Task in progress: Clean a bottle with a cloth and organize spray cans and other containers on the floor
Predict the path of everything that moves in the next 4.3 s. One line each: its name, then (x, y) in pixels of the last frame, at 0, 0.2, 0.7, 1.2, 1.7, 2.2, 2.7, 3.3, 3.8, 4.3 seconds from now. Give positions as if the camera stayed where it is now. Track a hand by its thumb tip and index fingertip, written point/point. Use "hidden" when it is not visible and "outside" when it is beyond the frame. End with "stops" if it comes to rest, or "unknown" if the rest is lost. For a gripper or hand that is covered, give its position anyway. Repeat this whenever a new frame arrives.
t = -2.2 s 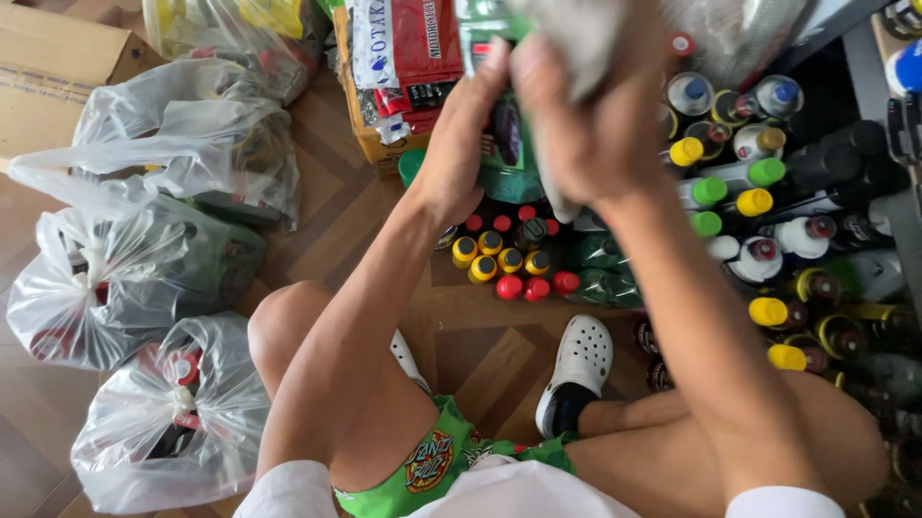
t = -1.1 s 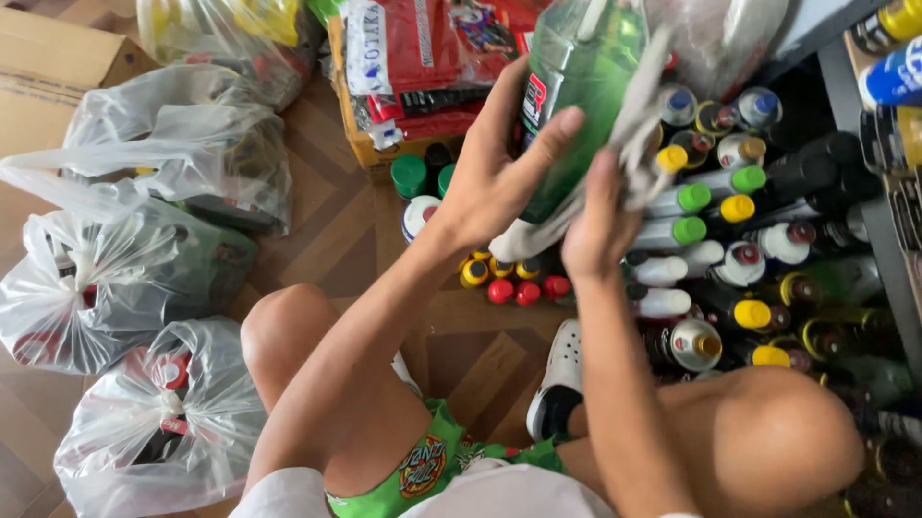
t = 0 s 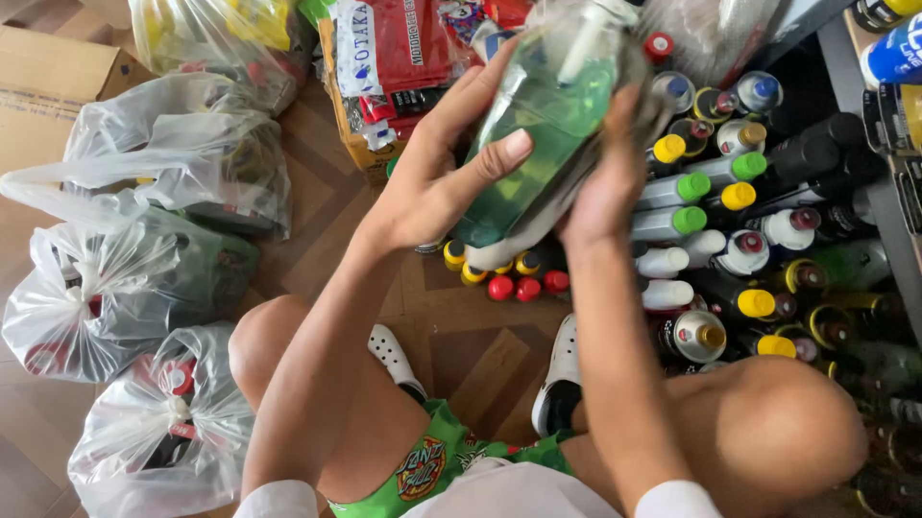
grey cleaning cloth: (576, 194) (615, 103) (523, 158) (598, 238) (704, 142) (649, 195) (597, 223) (558, 238) (572, 246) (640, 177)
clear bottle of green liquid with black cap: (545, 127) (584, 161) (501, 64) (574, 107) (659, 199) (630, 183) (585, 225) (560, 244) (568, 239) (568, 239)
left hand: (531, 151)/(523, 40) (552, 161)/(518, 39) (485, 81)/(449, 10) (567, 171)/(520, 58) (581, 239)/(605, 171) (585, 239)/(589, 158) (556, 236)/(550, 185) (518, 249)/(508, 213) (510, 260)/(495, 225) (500, 249)/(491, 217)
right hand: (639, 113)/(611, 72) (700, 98)/(639, 7) (486, 204)/(517, 151) (619, 231)/(636, 209) (659, 138)/(690, 113) (609, 196)/(619, 138) (575, 230)/(578, 202) (551, 253)/(557, 240) (559, 254)/(568, 234) (644, 199)/(644, 177)

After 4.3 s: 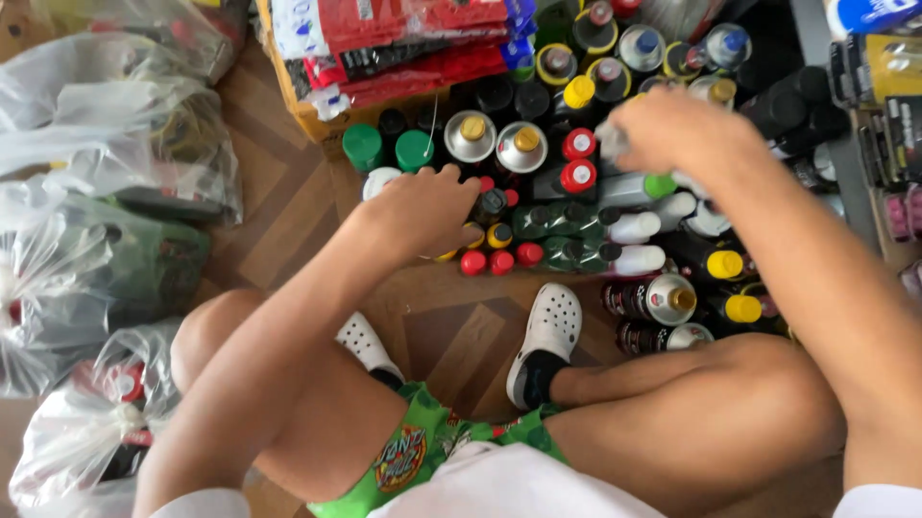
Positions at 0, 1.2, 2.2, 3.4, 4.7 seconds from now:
grey cleaning cloth: (619, 144) (679, 216) (701, 177) (469, 102) (452, 82)
clear bottle of green liquid with black cap: (592, 224) (622, 206) (641, 180) outside hidden
left hand: (469, 233)/(459, 197) (455, 212)/(436, 173) (491, 211)/(484, 167) (417, 35)/(432, 57) (345, 65)/(386, 28)
right hand: (624, 168)/(624, 143) (660, 216)/(683, 195) (702, 201)/(732, 184) (444, 133)/(471, 51) (423, 103)/(440, 19)

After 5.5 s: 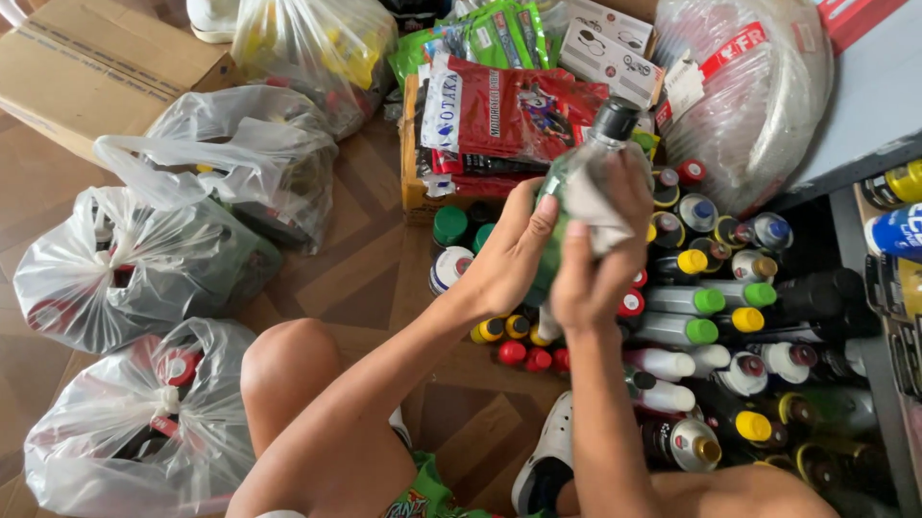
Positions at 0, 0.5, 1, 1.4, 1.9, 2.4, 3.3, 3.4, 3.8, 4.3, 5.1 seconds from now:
grey cleaning cloth: (594, 209) (555, 287) (528, 312) (539, 251) (552, 187) (528, 277) (619, 252) (631, 246) (575, 263) (555, 221) (586, 255)
clear bottle of green liquid with black cap: (579, 194) (560, 209) (541, 192) (558, 193) (577, 180) (562, 178) (578, 243) (587, 249) (565, 203) (551, 204) (578, 225)
left hand: (551, 199)/(560, 174) (539, 180)/(554, 165) (523, 160)/(527, 149) (538, 181)/(548, 165) (517, 183)/(545, 157) (523, 172)/(541, 155) (578, 214)/(581, 225) (589, 217)/(588, 237) (553, 185)/(569, 196) (530, 192)/(564, 187) (579, 199)/(589, 196)
right hand: (577, 217)/(606, 170) (565, 267)/(581, 226) (528, 280)/(561, 239) (515, 269)/(544, 215) (550, 200)/(553, 153) (536, 249)/(547, 211) (637, 235)/(652, 200) (651, 225)/(670, 188) (550, 289)/(580, 245) (538, 266)/(546, 206) (594, 251)/(634, 194)

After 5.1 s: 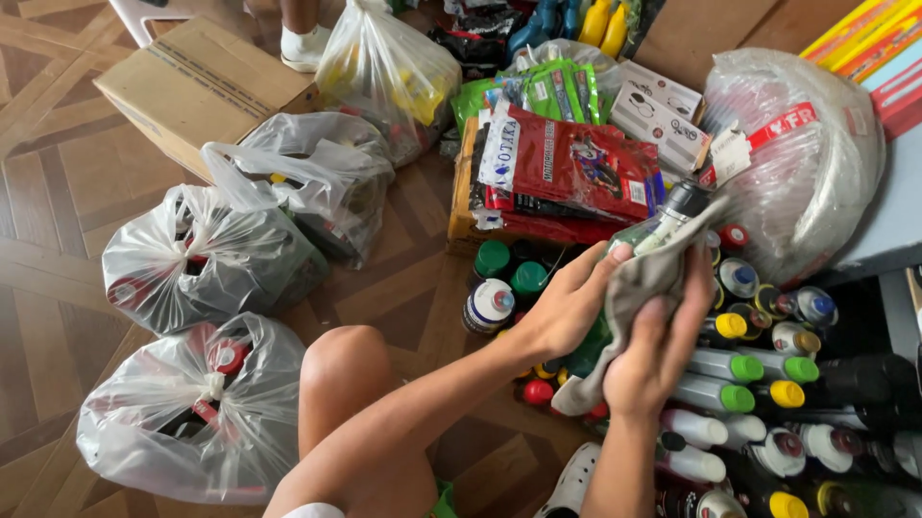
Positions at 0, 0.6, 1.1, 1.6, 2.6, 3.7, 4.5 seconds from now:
grey cleaning cloth: (637, 295) (611, 280) (611, 280) (637, 250) (635, 279) (584, 344) (715, 261)
clear bottle of green liquid with black cap: (631, 266) (607, 245) (611, 246) (589, 300) (614, 261) (616, 249) (653, 247)
left hand: (637, 242)/(642, 243) (607, 223)/(617, 233) (610, 230)/(620, 241) (593, 255)/(605, 246) (611, 250)/(614, 247) (595, 248)/(609, 224) (633, 294)/(624, 223)
right hand: (645, 291)/(688, 244) (611, 290)/(655, 240) (601, 289)/(651, 243) (629, 274)/(681, 230) (624, 291)/(659, 252) (587, 341)/(635, 313) (656, 299)/(701, 264)

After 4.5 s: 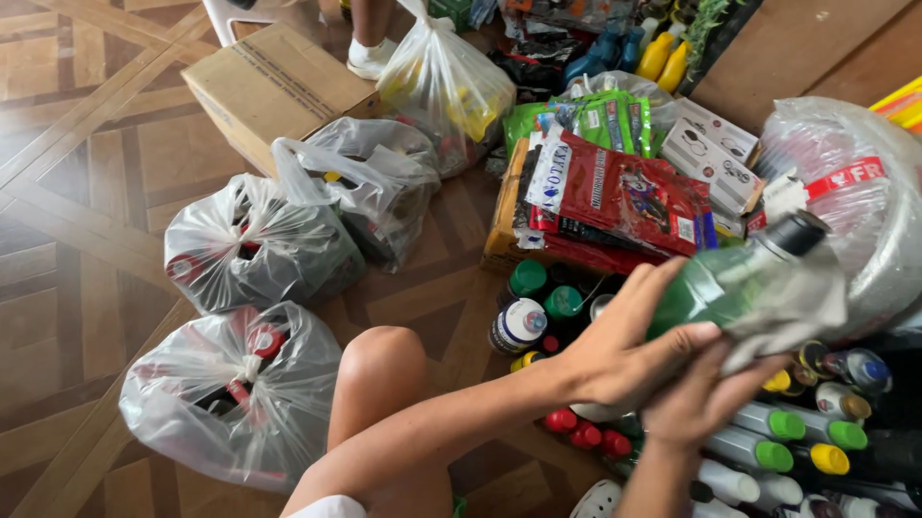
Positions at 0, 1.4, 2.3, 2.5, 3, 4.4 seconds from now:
grey cleaning cloth: (785, 309) (646, 342) (701, 284) (640, 326) (651, 337) (646, 331)
clear bottle of green liquid with black cap: (720, 288) (664, 266) (665, 281) (652, 263) (662, 281) (643, 302)
left hand: (700, 332)/(692, 260) (656, 274)/(646, 219) (641, 274)/(662, 275) (632, 257)/(653, 260) (657, 276)/(659, 270) (625, 298)/(638, 301)
right hand: (718, 341)/(769, 310) (649, 336)/(667, 309) (668, 288)/(711, 261) (608, 331)/(665, 305) (631, 347)/(665, 312) (615, 349)/(659, 323)

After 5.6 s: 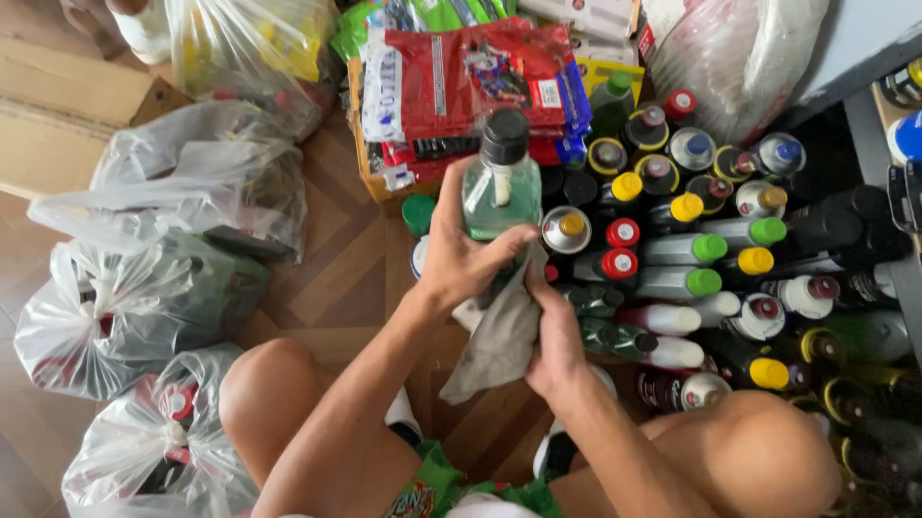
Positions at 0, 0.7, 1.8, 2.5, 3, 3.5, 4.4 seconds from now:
grey cleaning cloth: (497, 334) (611, 241) (687, 286) (754, 344) (728, 351) (701, 349) (691, 300)
clear bottle of green liquid with black cap: (501, 204) (554, 308) (613, 228) (680, 298) (663, 311) (640, 308) (618, 301)
left hand: (552, 238)/(497, 155) (578, 305)/(576, 274) (639, 274)/(619, 207) (633, 290)/(632, 207) (574, 282)/(569, 221) (536, 287)/(536, 238) (523, 298)/(516, 260)
right hand: (530, 263)/(508, 266) (670, 225)/(626, 224) (694, 237)/(714, 196) (697, 307)/(704, 280) (689, 321)/(681, 296) (652, 318)/(649, 297) (623, 311)/(620, 293)

